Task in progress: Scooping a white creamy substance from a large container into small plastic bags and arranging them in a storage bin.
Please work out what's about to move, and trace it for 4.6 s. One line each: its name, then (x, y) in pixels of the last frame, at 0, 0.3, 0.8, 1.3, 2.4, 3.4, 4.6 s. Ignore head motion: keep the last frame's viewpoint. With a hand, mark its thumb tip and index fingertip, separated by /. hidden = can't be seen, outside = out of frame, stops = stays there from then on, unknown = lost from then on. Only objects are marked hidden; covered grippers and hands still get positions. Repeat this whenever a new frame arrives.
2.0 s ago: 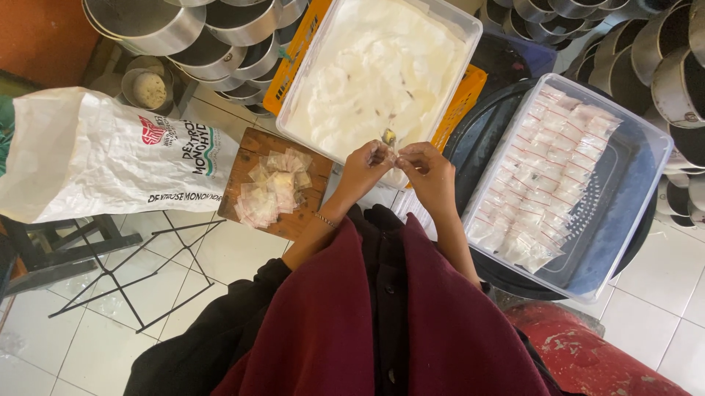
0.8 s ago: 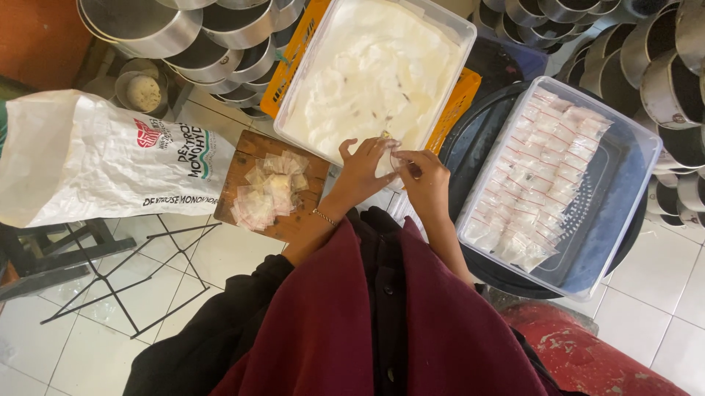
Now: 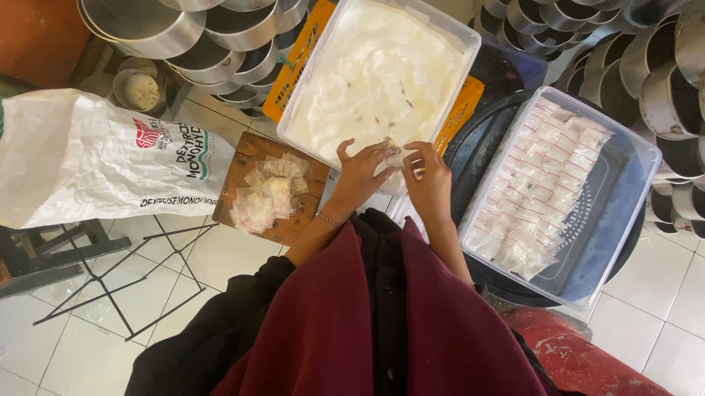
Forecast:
small clear zip bag: (394, 157) (380, 148) (338, 140) (319, 141) (351, 142) (347, 139) (341, 137)
metal spoon: (397, 149) (397, 149) (411, 139) (369, 139) (404, 136) (371, 118) (404, 133)
left hand: (396, 165)/(395, 151) (387, 155)/(381, 141) (359, 148)/(350, 131) (342, 148)/(329, 134) (364, 155)/(358, 136) (362, 145)/(352, 129) (356, 142)/(346, 126)
right hand: (407, 163)/(408, 148) (422, 179)/(439, 173) (416, 157)/(419, 153) (409, 143)/(391, 148) (473, 129)/(452, 139) (448, 93)/(426, 113) (465, 125)/(446, 133)

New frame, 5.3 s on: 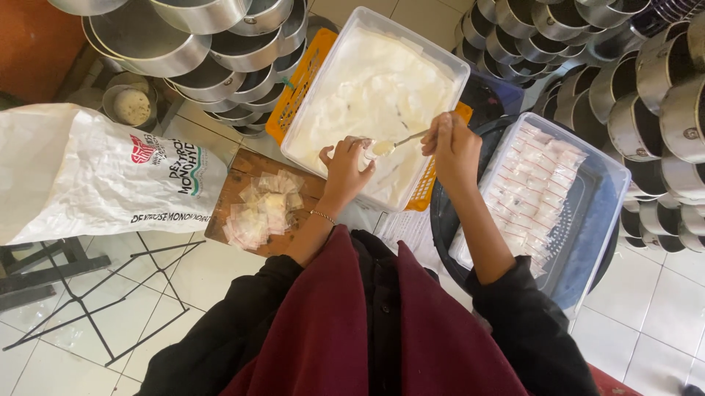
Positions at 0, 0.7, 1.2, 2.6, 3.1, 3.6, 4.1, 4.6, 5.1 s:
small clear zip bag: (365, 154) (359, 148) (368, 153) (382, 174) (385, 178) (382, 178) (380, 177) (383, 173) (438, 187)
metal spoon: (403, 141) (410, 147) (386, 159) stops
left hand: (374, 165)/(373, 142) (368, 161)/(363, 138) (377, 169)/(378, 147) (381, 167)/(378, 166) (379, 168)/(376, 164) (379, 169)/(379, 166) (381, 169)/(382, 167) (380, 158)/(377, 157) (430, 183)/(428, 173)
right hand: (446, 114)/(431, 137) (435, 153)/(426, 158) (399, 182)/(410, 166) (395, 164)/(394, 167) (399, 165)/(397, 166) (388, 168)/(389, 168) (389, 169)/(386, 169) (399, 168)/(394, 168) (446, 187)/(448, 185)

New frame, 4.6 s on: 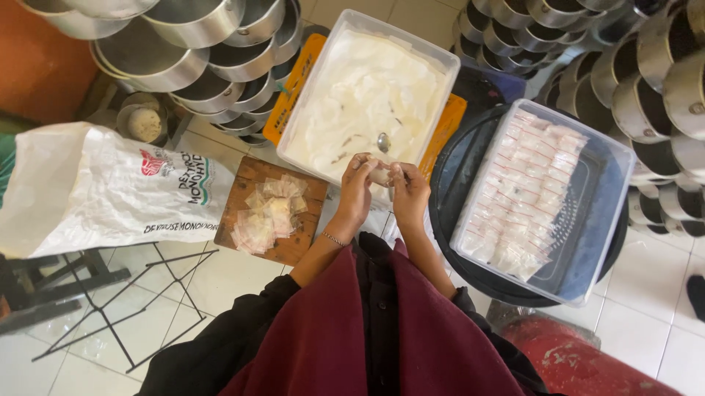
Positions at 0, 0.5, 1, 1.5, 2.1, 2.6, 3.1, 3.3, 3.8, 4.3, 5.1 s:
small clear zip bag: (381, 173) (438, 181) (509, 229) (538, 258) (518, 284) stops
left hand: (377, 158)/(374, 157) (429, 178)/(426, 168) (502, 226)/(506, 210) (516, 264)/(513, 262) (508, 244)/(518, 248) (361, 160)/(373, 153) (237, 228)/(241, 219) (241, 235)/(245, 227) (261, 218)/(261, 217) (245, 195)/(246, 195) (253, 202)/(248, 205)
right hand: (397, 166)/(392, 166) (445, 179)/(447, 178) (507, 234)/(513, 233) (535, 261)/(543, 263) (553, 249)/(558, 243) (393, 181)/(389, 175) (292, 213)/(287, 211) (287, 220)/(283, 217) (274, 205)/(269, 206) (248, 183)/(243, 172) (253, 190)/(250, 184)

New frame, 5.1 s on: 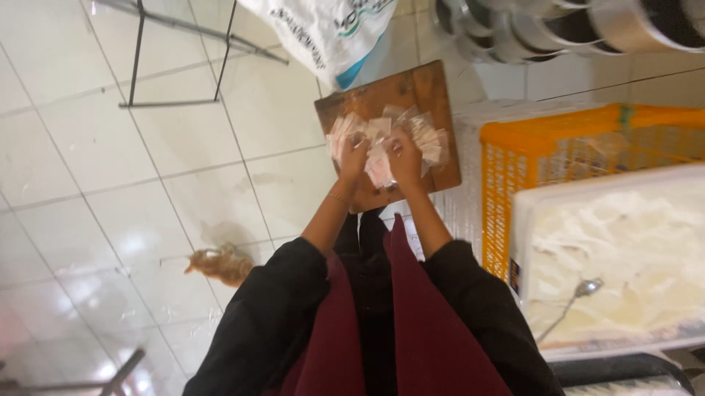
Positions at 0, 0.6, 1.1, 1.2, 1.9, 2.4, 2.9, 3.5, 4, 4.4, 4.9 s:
small clear zip bag: (378, 136) (401, 261) (513, 385) outside (528, 391) (516, 380) outside outside outside outside (531, 395)
left hand: (368, 140)/(359, 133) (391, 259)/(389, 241) outside outside outside (524, 392)/(521, 374) outside outside/(537, 386) (526, 394)/(522, 377) outside outside
right hand: (387, 146)/(391, 137) (424, 272)/(434, 255) (511, 377)/(510, 361) (527, 394)/(524, 379) (530, 388)/(534, 383) (524, 385)/(528, 379) (532, 395)/(530, 392) outside outside outside outside

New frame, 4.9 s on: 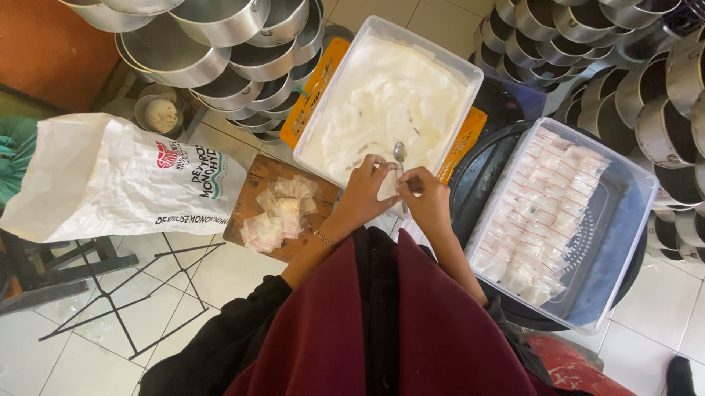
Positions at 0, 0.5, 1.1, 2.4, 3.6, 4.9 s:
metal spoon: (402, 173) (402, 173) (402, 173) (398, 163) (421, 159) (396, 122)
small clear zip bag: (389, 179) (387, 180) (375, 179) (351, 175) (353, 172) (350, 168)
left hand: (397, 199)/(398, 167) (394, 193)/(392, 171) (391, 191)/(384, 168) (367, 187)/(359, 160) (369, 184)/(362, 159) (364, 178)/(356, 159)
right hand: (403, 187)/(404, 182) (394, 186)/(393, 180) (410, 187)/(399, 180) (408, 178)/(405, 182) (432, 156)/(432, 153) (438, 126)/(427, 131)

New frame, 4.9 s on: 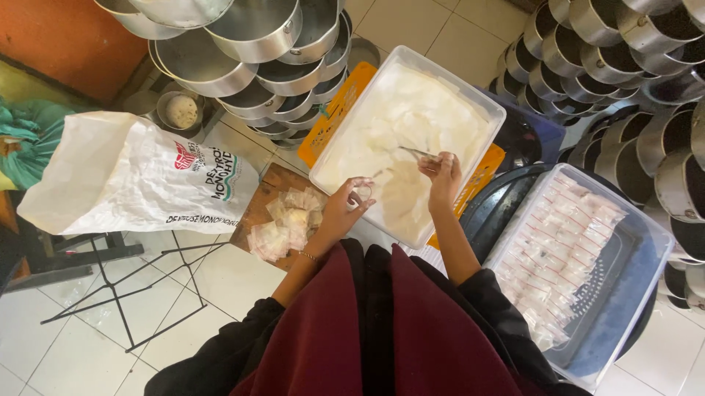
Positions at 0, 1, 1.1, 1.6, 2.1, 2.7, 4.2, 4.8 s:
metal spoon: (413, 151) (421, 171) (418, 172) (391, 185) (443, 160) (408, 145) (422, 169) (406, 169)
small clear zip bag: (362, 190) (374, 181) (375, 182) (380, 188) (362, 187) (360, 196) (367, 185) (376, 186)
left hand: (376, 202)/(369, 181) (386, 195)/(378, 169) (387, 196)/(379, 170) (388, 198)/(382, 174) (374, 197)/(362, 173) (374, 207)/(363, 185) (377, 198)/(369, 171) (386, 199)/(378, 172)
right hand: (452, 155)/(441, 159) (473, 152)/(458, 170) (463, 149)/(448, 167) (399, 167)/(402, 176) (468, 150)/(463, 159) (440, 143)/(429, 148) (481, 149)/(467, 165) (434, 139)/(428, 158)

